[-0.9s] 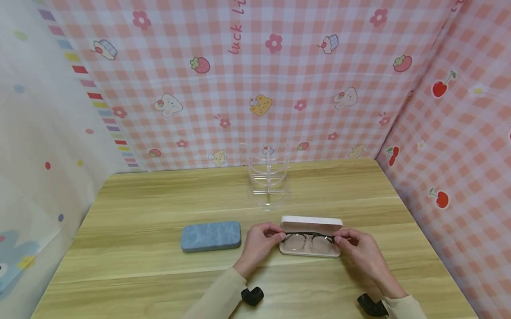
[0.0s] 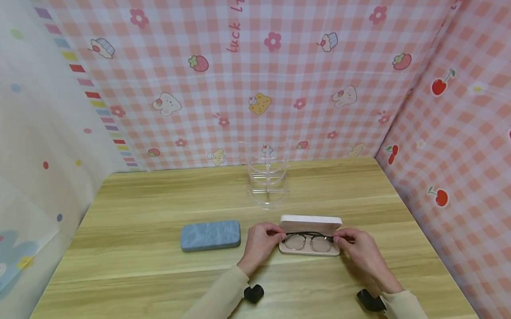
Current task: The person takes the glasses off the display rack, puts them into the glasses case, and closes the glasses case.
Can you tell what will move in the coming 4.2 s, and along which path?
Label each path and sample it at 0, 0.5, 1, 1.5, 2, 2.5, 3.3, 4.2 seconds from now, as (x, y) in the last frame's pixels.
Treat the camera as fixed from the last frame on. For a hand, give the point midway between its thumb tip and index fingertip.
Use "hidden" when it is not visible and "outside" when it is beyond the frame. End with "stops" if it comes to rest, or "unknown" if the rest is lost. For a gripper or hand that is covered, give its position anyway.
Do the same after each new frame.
left hand: (282, 231) (280, 231) (272, 222) (278, 216) (281, 216) (281, 217) (274, 216) (274, 220)
right hand: (329, 234) (329, 234) (341, 222) (333, 216) (330, 217) (329, 218) (321, 214) (320, 220)

